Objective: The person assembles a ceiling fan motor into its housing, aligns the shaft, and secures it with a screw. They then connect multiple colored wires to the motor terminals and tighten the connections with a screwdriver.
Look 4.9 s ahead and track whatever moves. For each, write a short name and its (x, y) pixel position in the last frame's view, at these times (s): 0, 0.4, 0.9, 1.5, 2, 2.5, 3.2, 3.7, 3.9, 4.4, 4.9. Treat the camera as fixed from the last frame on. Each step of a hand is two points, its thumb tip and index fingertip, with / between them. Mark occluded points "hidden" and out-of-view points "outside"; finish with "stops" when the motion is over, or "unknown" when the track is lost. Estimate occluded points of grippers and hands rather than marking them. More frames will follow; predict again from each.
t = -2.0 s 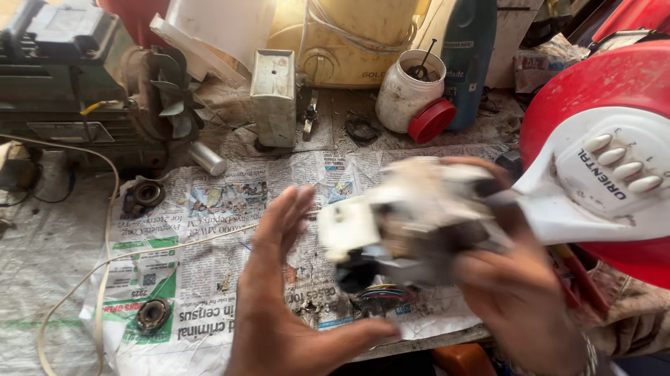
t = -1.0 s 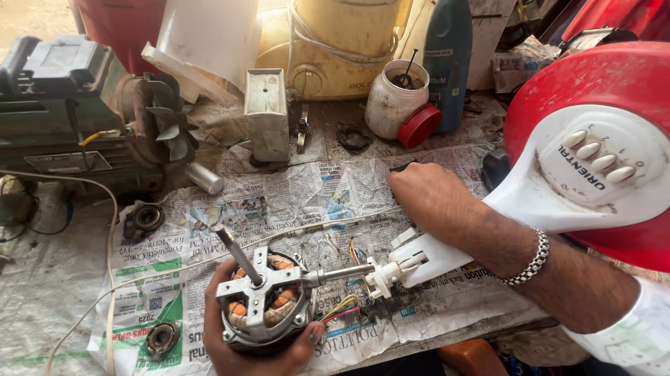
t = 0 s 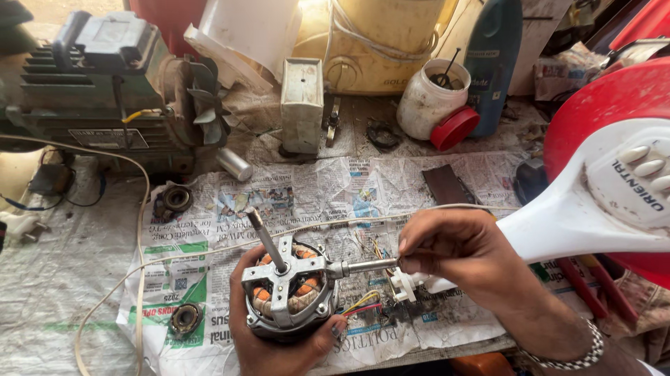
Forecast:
metal fan motor with copper windings: (287, 285) (245, 320) (275, 312) (298, 307) (292, 308) (275, 319) (274, 328) (294, 335) (299, 336) (336, 338) (344, 335)
red and white fan stand: (618, 188) (618, 188) (618, 188) (618, 188) (618, 188) (636, 208) (632, 202) outside outside stops
left hand: (335, 321)/(266, 253) (298, 356)/(231, 277) (325, 348)/(253, 271) (345, 343)/(274, 263) (335, 345)/(265, 262) (318, 355)/(249, 269) (319, 358)/(246, 272) (354, 369)/(261, 269) (361, 371)/(266, 267) (401, 371)/(292, 280) (406, 361)/(299, 282)
right hand: (411, 268)/(406, 252) (370, 314)/(356, 288) (396, 304)/(385, 283) (366, 311)/(364, 286) (434, 303)/(424, 243) (405, 339)/(397, 260) (413, 319)/(390, 246) (462, 336)/(455, 289) (483, 354)/(457, 293) (473, 333)/(434, 219) (457, 328)/(427, 205)

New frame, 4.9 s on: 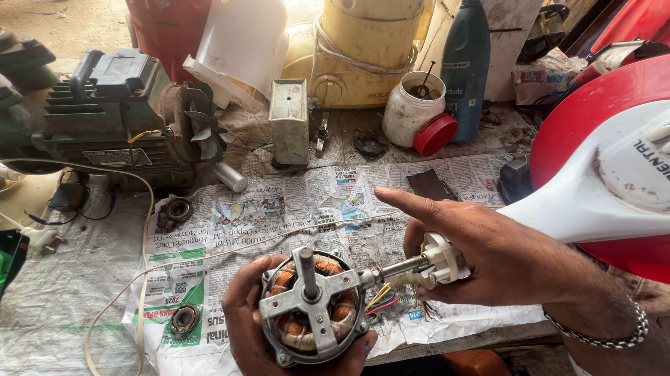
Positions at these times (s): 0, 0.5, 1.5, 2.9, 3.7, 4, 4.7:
metal fan motor with copper windings: (312, 307) (315, 304) (359, 286) (325, 268) (337, 290) (339, 290) (343, 291)
red and white fan stand: (609, 178) (614, 179) (640, 178) (624, 185) stops
left hand: (370, 329)/(272, 261) (374, 325)/(276, 261) (412, 312)/(328, 235) (368, 299)/(307, 237) (383, 318)/(312, 249) (386, 319)/(316, 249) (387, 325)/(318, 249)
right hand: (423, 301)/(384, 187) (432, 309)/(413, 217) (442, 287)/(414, 218) (460, 284)/(472, 279) (483, 275)/(468, 254) (458, 263)/(462, 235) (463, 247)/(458, 234)

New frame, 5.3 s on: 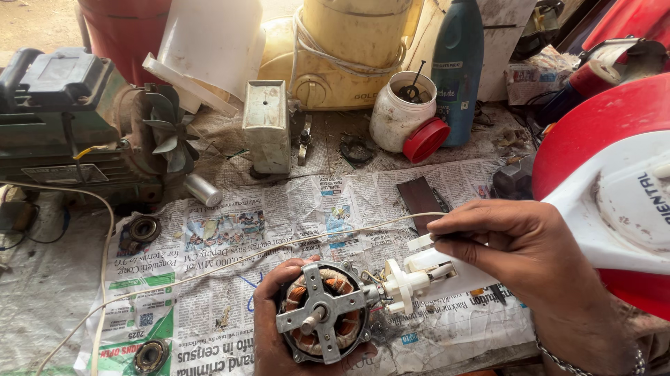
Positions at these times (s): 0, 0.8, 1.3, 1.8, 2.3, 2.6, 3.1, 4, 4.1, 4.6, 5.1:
metal fan motor with copper windings: (321, 311) (323, 309) (326, 308) (330, 320) (345, 333) (348, 334) (350, 332) (327, 332) (324, 334) (318, 335) (312, 316)
red and white fan stand: (616, 204) (616, 204) (616, 204) (624, 201) (618, 207) (625, 200) (625, 200) (625, 200) (625, 200) (621, 190) (633, 182)
left hand: (369, 346)/(297, 267) (370, 345)/(297, 265) (374, 343)/(300, 264) (356, 332)/(303, 279) (336, 330)/(317, 309) (337, 330)/(318, 311) (336, 328)/(318, 309) (309, 331)/(295, 307) (302, 329)/(295, 307) (293, 324)/(291, 301) (355, 344)/(286, 280)
right hand: (450, 249)/(438, 228) (463, 284)/(441, 263) (448, 244)/(455, 230) (446, 235)/(437, 216) (406, 257)/(400, 253) (409, 260)/(405, 256) (389, 256)/(386, 250) (465, 304)/(461, 290) (462, 302)/(460, 288) (451, 301)/(435, 285) (432, 281)/(422, 268)

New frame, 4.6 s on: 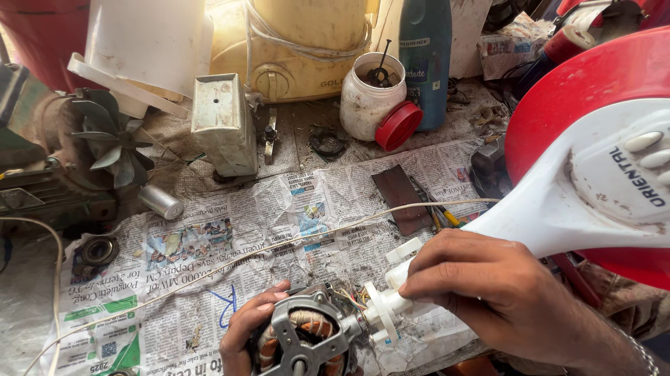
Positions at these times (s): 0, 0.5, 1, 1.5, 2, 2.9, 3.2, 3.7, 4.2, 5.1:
metal fan motor with copper windings: (301, 341) (289, 328) (283, 326) (279, 324) stops
red and white fan stand: (599, 180) (611, 170) (618, 171) (614, 175) (610, 166) (597, 165) (598, 168) (593, 168) stops
left hand: (275, 332)/(271, 308) (335, 352)/(259, 292) (338, 348)/(261, 279) (335, 351)/(261, 276) (335, 350)/(268, 280) (323, 341)/(265, 272) (322, 346)/(264, 275) (318, 347)/(261, 275) (322, 349)/(261, 276) (323, 353)/(261, 276)
right hand: (428, 305)/(409, 291) (407, 286)/(395, 274) (410, 278)/(392, 266) (405, 279)/(384, 264) (393, 271)/(388, 258) (383, 262)/(386, 250) (403, 312)/(382, 261) (386, 275)/(373, 259) (378, 266)/(391, 256) (395, 261)/(377, 263)

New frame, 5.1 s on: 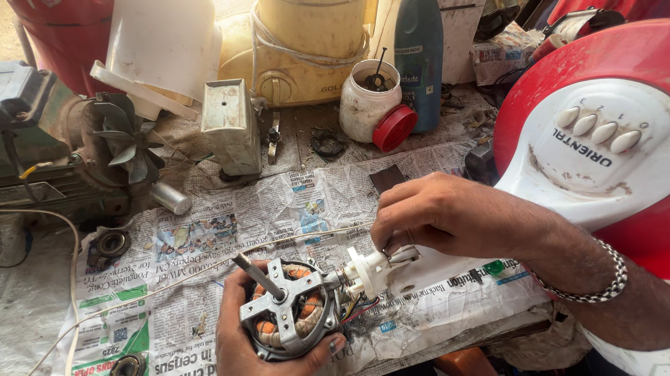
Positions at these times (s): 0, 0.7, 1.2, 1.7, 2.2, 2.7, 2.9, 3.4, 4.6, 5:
red and white fan stand: (576, 157) (576, 156) (580, 158) (582, 159) (582, 159) (587, 159) (592, 162) (581, 159) stops
left hand: (332, 336)/(273, 266) (330, 334)/(270, 265) (334, 341)/(269, 264) (346, 345)/(273, 266) stops
right hand: (400, 247)/(383, 248) (410, 302)/(387, 247) (409, 305)/(386, 248) (346, 309)/(399, 251) (338, 296)/(394, 248) (362, 315)/(394, 246) (379, 317)/(379, 248) (377, 251)/(321, 235) (331, 236)/(312, 213) (326, 242)/(301, 208)

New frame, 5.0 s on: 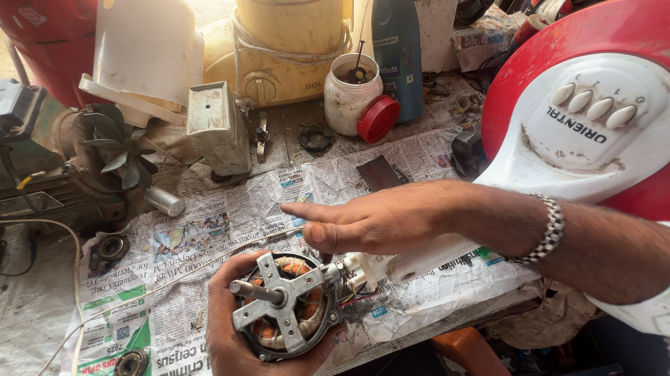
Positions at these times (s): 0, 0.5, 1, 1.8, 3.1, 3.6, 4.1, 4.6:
metal fan motor with copper windings: (283, 304) (283, 301) (280, 299) (276, 295) (274, 293) (270, 296) (272, 292) (274, 287)
small orange-handled screwdriver: hidden hidden hidden hidden hidden hidden (466, 268) (502, 277)
left hand: (340, 326)/(262, 255) (339, 323)/(264, 256) (335, 323)/(261, 252) (328, 321)/(259, 253) (325, 321)/(258, 250) (323, 322)/(255, 246) (304, 327)/(251, 246) (317, 306)/(273, 255)
right hand: (316, 230)/(295, 203) (402, 259)/(378, 236) (393, 265)/(370, 237) (400, 252)/(369, 232) (421, 252)/(399, 229) (441, 271)/(454, 254) (465, 288)/(465, 254) (511, 297)/(498, 263)

